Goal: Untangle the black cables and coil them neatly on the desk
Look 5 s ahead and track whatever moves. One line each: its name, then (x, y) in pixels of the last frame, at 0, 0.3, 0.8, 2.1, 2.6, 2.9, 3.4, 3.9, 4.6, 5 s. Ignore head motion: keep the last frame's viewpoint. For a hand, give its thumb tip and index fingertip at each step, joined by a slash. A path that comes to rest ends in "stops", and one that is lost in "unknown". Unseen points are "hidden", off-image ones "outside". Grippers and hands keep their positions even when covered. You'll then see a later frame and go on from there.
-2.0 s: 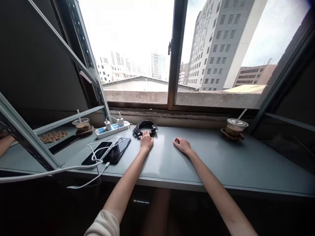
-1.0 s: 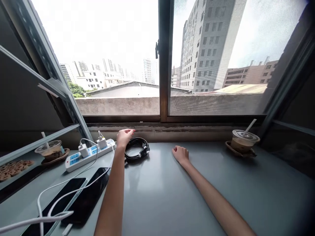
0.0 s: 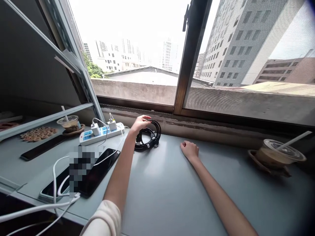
black HDMI cable: (149, 134) (150, 134) (160, 131) (185, 99) (174, 127) (162, 138) (157, 118) (158, 125) (184, 129) (168, 127)
left hand: (152, 122)/(151, 120) (160, 122)/(160, 120) (166, 108)/(174, 101) (129, 88)/(136, 86) (124, 95)/(128, 94) (109, 90)/(121, 97) (132, 90)/(147, 115) (124, 107)/(158, 110) (169, 102)/(176, 99) (166, 116)/(178, 122)

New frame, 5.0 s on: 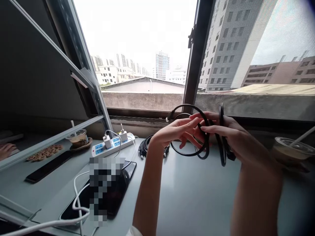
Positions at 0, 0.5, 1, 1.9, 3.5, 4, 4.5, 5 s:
black HDMI cable: (202, 131) (191, 123) (195, 109) (195, 129) (171, 124) (179, 115) (192, 126) (184, 135)
left hand: (201, 120)/(208, 125) (183, 110)/(189, 112) (150, 100)/(157, 111) (158, 111)/(158, 110) (160, 96)/(167, 85) (146, 102)/(159, 110) (186, 108)/(187, 134) (195, 115)/(191, 137)
right hand: (201, 125)/(192, 118) (196, 112)/(192, 106) (240, 100)/(236, 91) (251, 104)/(247, 97) (192, 110)/(181, 126) (212, 104)/(207, 109) (191, 116)/(185, 115) (184, 146)/(185, 135)

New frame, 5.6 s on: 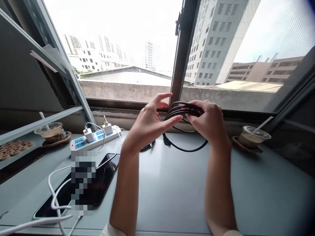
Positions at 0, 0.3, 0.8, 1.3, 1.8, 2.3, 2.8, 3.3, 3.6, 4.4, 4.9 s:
black HDMI cable: (186, 123) (184, 118) (177, 95) (184, 116) (168, 105) (166, 103) (162, 108) (182, 102) (180, 101) (168, 112) (164, 115)
left hand: (181, 118)/(177, 98) (175, 108)/(176, 113) (162, 92)/(155, 113) (178, 107)/(172, 113) (155, 98)/(139, 111) (154, 96)/(136, 111) (150, 91)/(137, 108) (158, 85)/(156, 99) (160, 85)/(152, 104) (160, 94)/(153, 104) (159, 96)/(152, 107)
right hand: (187, 113)/(183, 108) (192, 106)/(186, 109) (192, 96)/(189, 96) (192, 103)/(187, 104) (178, 104)/(179, 96) (177, 103)/(176, 109) (174, 104)/(172, 116) (192, 91)/(184, 115) (182, 106)/(192, 83) (179, 112)/(176, 96) (172, 116)/(170, 98)

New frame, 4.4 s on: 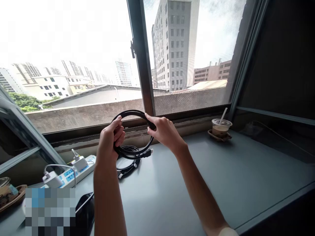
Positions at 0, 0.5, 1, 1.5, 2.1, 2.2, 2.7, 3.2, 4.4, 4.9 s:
black HDMI cable: (133, 134) (129, 138) (135, 144) (154, 137) (156, 153) stops
left hand: (124, 117)/(120, 128) (122, 120)/(117, 132) (135, 130)/(116, 143) (147, 130)/(145, 132) (149, 155)/(145, 146) (150, 153)/(147, 146) (133, 138)/(135, 137) (113, 145)/(116, 144) (125, 146)/(124, 145) (128, 147)/(127, 147)
right hand: (150, 128)/(144, 113) (145, 132)/(139, 116) (139, 124)/(138, 115) (156, 123)/(154, 121) (155, 148)/(156, 143) (155, 148)/(156, 143) (158, 129)/(159, 124) (187, 105)/(193, 97) unknown

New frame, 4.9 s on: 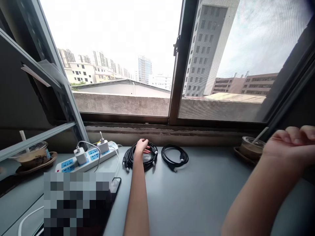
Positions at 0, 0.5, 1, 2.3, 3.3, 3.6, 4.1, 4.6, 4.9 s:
black HDMI cable: hidden (142, 154) (145, 151) (145, 143) (153, 148) (167, 144) (189, 134) (182, 140) (173, 144)
left hand: (148, 141)/(145, 140) (146, 139)/(146, 140) (146, 133)/(145, 135) (151, 114)/(149, 123) (160, 108)/(156, 124) (155, 105)/(157, 118) (137, 110)/(135, 101) (181, 112)/(165, 108) (171, 113)/(154, 100)

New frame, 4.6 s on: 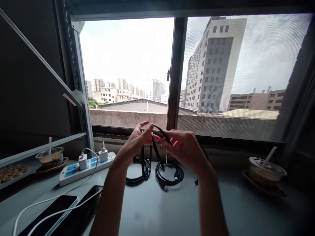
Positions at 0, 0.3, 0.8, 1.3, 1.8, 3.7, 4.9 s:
black HDMI cable: (155, 149) (146, 152) (132, 151) (155, 141) (166, 139) (157, 153) (160, 131)
left hand: (154, 125)/(150, 122) (146, 125)/(139, 115) (135, 118)/(134, 111) (129, 120)/(127, 118) (125, 122)/(122, 116) (160, 131)/(157, 119) (152, 128)/(141, 138)
right hand: (160, 140)/(156, 139) (146, 149)/(144, 143) (170, 142)/(173, 154) (184, 130)/(183, 129) (241, 122)/(234, 117) (162, 148)/(159, 133) (170, 128)/(168, 129)

